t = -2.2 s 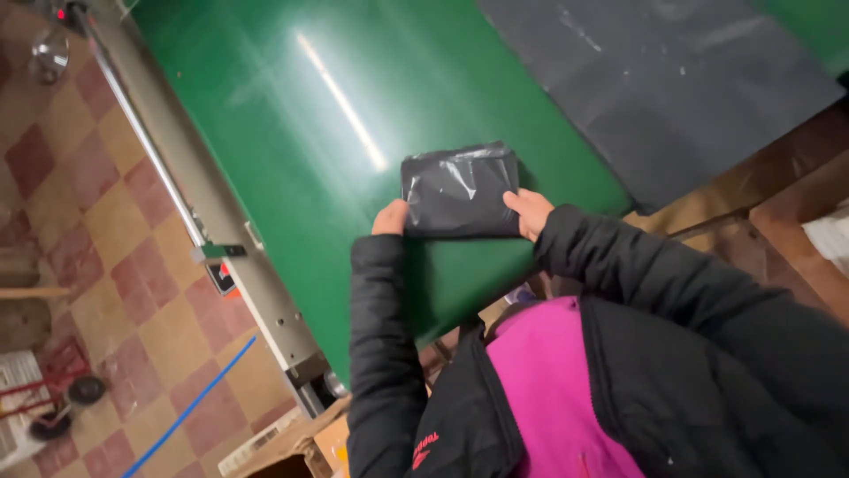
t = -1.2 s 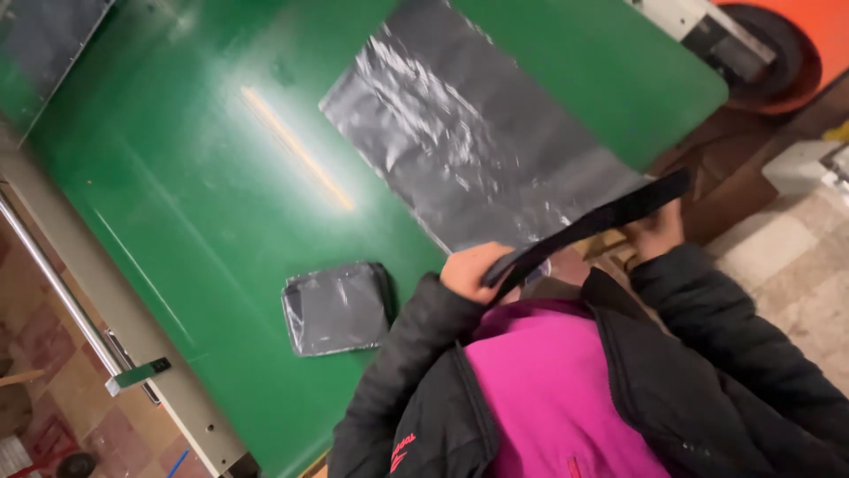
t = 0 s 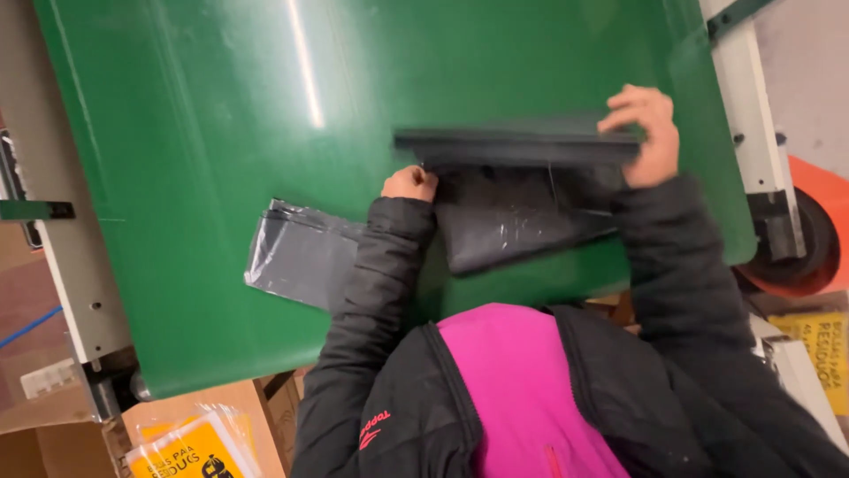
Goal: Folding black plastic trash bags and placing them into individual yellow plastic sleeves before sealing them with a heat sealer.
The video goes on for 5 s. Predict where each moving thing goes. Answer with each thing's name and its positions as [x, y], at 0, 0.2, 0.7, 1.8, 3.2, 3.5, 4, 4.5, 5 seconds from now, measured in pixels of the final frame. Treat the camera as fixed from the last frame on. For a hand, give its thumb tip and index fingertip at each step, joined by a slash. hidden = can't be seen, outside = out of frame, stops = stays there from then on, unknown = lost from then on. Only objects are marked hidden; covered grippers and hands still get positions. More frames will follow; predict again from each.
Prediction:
stack of black trash bags: [517, 193] [530, 196] [552, 197] [577, 221] hidden hidden [488, 304] [523, 303] [475, 310]
yellow printed plastic sleeve: [190, 454] [190, 454] [190, 454] [190, 454] outside outside [289, 262] [427, 182] [436, 203]
left hand: [430, 172]/[423, 179] [421, 178]/[420, 182] [523, 214]/[521, 176] [530, 190]/[507, 180] [231, 458]/[231, 458] outside [361, 281]/[363, 274] [462, 228]/[454, 224] [447, 282]/[443, 259]
right hand: [596, 134]/[607, 126] [621, 192]/[610, 186] [483, 199]/[483, 157] [606, 255]/[598, 232] unknown

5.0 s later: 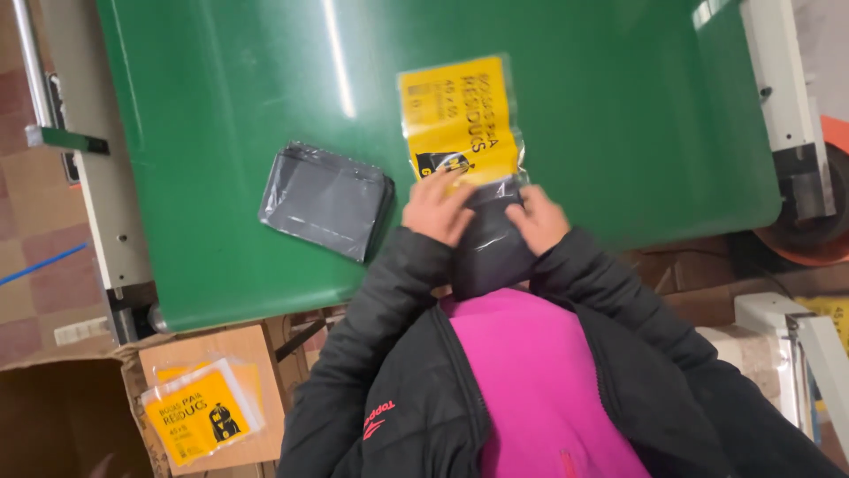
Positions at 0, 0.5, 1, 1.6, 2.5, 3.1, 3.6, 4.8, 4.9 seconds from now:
stack of black trash bags: [326, 200] [326, 200] [326, 200] [357, 200] [437, 197] [437, 250] [421, 229] [384, 252] [377, 240]
yellow printed plastic sleeve: [460, 122] [466, 161] [461, 122] [448, 153] stops
yellow printed plastic sleeve: [199, 413] [199, 413] [199, 413] [199, 413] [186, 420] [251, 194] [294, 167] [264, 182] [260, 178]
left hand: [467, 212]/[464, 186] [437, 232]/[433, 227] [331, 167]/[325, 163] [225, 293]/[206, 286] [209, 421]/[213, 419] [295, 230]/[292, 227] [321, 205]/[319, 202] [317, 224]/[312, 212] [292, 243]/[279, 236]
right hand: [512, 206]/[520, 192] [535, 206]/[537, 218] [556, 128]/[558, 141] [329, 217]/[341, 197] [416, 219]/[425, 210] [430, 255]/[427, 243] [421, 240]/[420, 223] [350, 193]/[362, 187] [348, 185]/[357, 189]

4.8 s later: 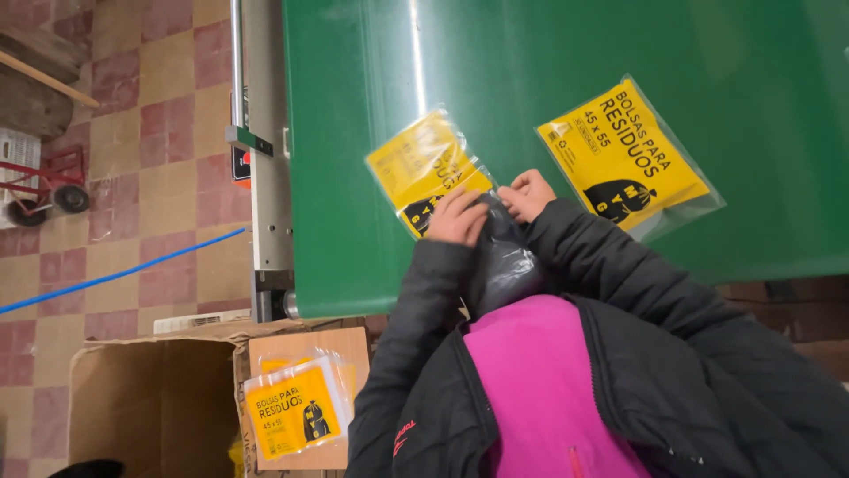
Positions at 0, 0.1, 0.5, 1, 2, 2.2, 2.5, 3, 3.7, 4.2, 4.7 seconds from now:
stack of black trash bags: [504, 260] [497, 249] [488, 245] [502, 159] hidden hidden hidden hidden hidden hidden hidden
yellow printed plastic sleeve: [626, 159] [626, 159] [626, 159] [626, 159] hidden hidden hidden hidden hidden outside outside
yellow printed plastic sleeve: [428, 173] [425, 169] [436, 166] [503, 148] [619, 158] [619, 154] [627, 147] [779, 284] outside [804, 440] [834, 414]
left hand: [479, 211]/[477, 199] [450, 229]/[440, 221] [433, 238]/[425, 237] [444, 192]/[438, 187] [677, 186]/[644, 124] [680, 192]/[646, 125] [674, 182]/[644, 119] [772, 318]/[842, 246] outside outside outside
right hand: [501, 190]/[510, 186] [499, 183]/[504, 189] [504, 189]/[508, 197] [568, 129]/[567, 131] [696, 192]/[710, 192] [689, 199]/[702, 189] [710, 176]/[714, 177] outside outside outside outside

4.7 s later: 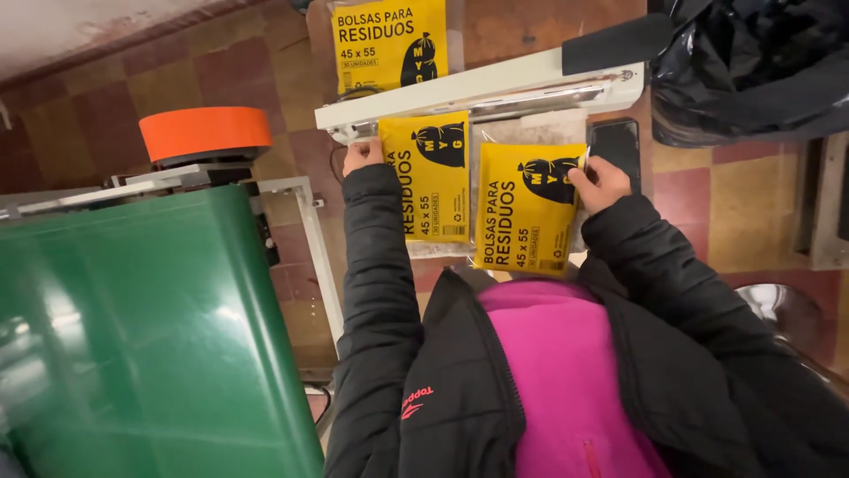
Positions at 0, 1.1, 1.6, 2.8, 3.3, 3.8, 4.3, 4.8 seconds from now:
yellow printed plastic sleeve: [529, 206] [510, 199] [510, 199] [510, 199] [523, 188] [531, 223] [375, 239] [434, 184]
yellow printed plastic sleeve: [427, 178] [436, 173] [440, 173] [433, 166] [424, 169] [424, 169] [466, 182] [505, 225]
white heat sealer arm with black handle: [494, 77] [461, 92] [462, 94] [459, 94] [457, 92] [458, 96] stops
left hand: [376, 136]/[372, 145] [379, 160]/[374, 169] [378, 161]/[375, 168] [393, 164]/[366, 167] [510, 196]/[468, 167] [500, 228]/[491, 210] [348, 240]/[337, 225] [397, 158]/[387, 158]
right hand: [571, 171]/[578, 167] [480, 84]/[498, 71] [481, 85]/[495, 73] [478, 83]/[495, 74] [475, 83]/[493, 73] [461, 124]/[455, 112] [458, 248]/[444, 215] [521, 273]/[510, 240]

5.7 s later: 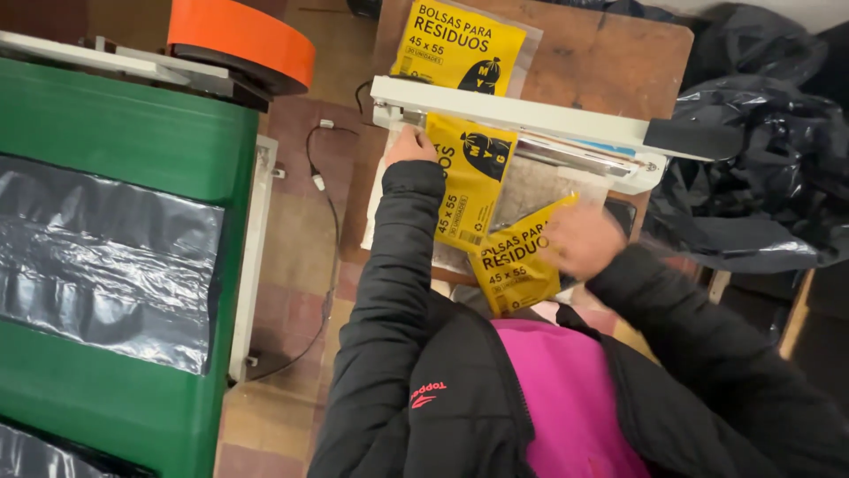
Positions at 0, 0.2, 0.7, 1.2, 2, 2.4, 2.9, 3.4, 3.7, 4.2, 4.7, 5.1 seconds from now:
yellow printed plastic sleeve: [467, 179] [467, 176] [467, 176] [458, 177] [458, 176] [464, 174] [466, 178] [444, 190] [483, 228] [518, 253] outside outside
yellow printed plastic sleeve: [523, 255] [523, 255] [523, 255] [523, 255] [523, 255] [523, 255] [523, 255] [523, 255] [542, 266] [533, 252] outside outside
white heat sealer arm with black handle: [554, 118] [554, 113] [518, 121] [517, 123] [519, 121] [521, 121] [525, 125] [551, 122] [551, 122] [551, 122] hidden hidden
left hand: [422, 129]/[419, 133] [423, 128]/[419, 131] [429, 142]/[416, 144] [408, 194]/[401, 197] [404, 196]/[397, 199] [419, 171]/[399, 171] [449, 167]/[427, 150] [425, 178]/[418, 162] [454, 224]/[458, 197] [502, 248]/[503, 225] outside outside
right hand: [554, 248]/[554, 237] [556, 118]/[581, 103] [540, 119]/[554, 117] [541, 119]/[553, 116] [541, 114]/[552, 115] [542, 111]/[554, 113] [543, 119]/[557, 113] [598, 255]/[609, 253] [587, 272]/[598, 264] [587, 255]/[573, 239] outside outside

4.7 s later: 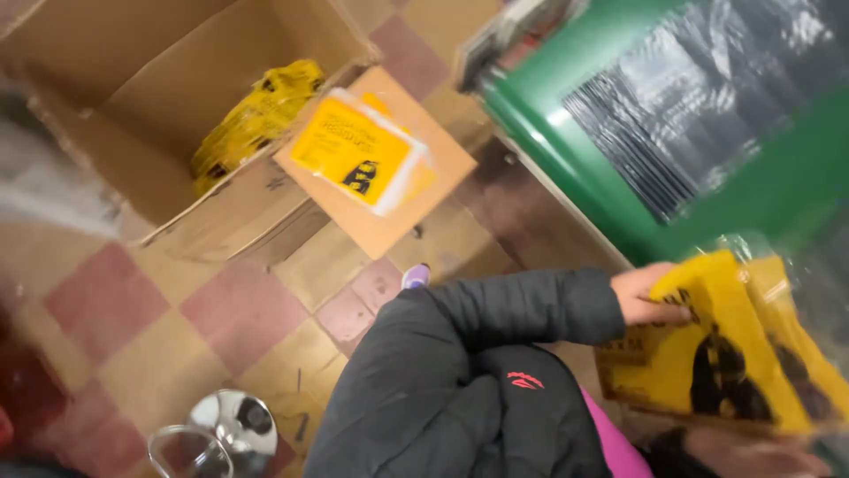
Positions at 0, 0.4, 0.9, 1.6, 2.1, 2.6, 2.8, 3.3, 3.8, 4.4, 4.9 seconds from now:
yellow printed plastic sleeve: [690, 348] [417, 135] [227, 32] hidden hidden hidden hidden hidden hidden hidden hidden
yellow printed plastic sleeve: [793, 345] [459, 107] [236, 33] hidden hidden hidden hidden hidden hidden hidden hidden
stack of black trash bags: [703, 93] [703, 93] [703, 93] [703, 93] [702, 78] [691, 77] [680, 75] [687, 112] [675, 111] [690, 104] [690, 120]
left hand: [685, 320]/[700, 305] [400, 150]/[376, 118] [238, 50]/[211, 44] [444, 58]/[442, 50] [610, 172]/[628, 127] [585, 179]/[603, 145] [580, 177]/[600, 144] [565, 143]/[583, 132] [634, 75]/[632, 65] [642, 59]/[628, 54] [667, 62]/[681, 41]
right hand: [671, 341]/[732, 301] [436, 132]/[434, 105] [411, 98]/[407, 85] [638, 195]/[640, 196] [691, 198]/[661, 203] [655, 174]/[639, 187] [642, 168]/[620, 189] [648, 241]/[641, 255] [782, 98]/[813, 92] [794, 89]/[810, 74] [705, 150]/[719, 134]

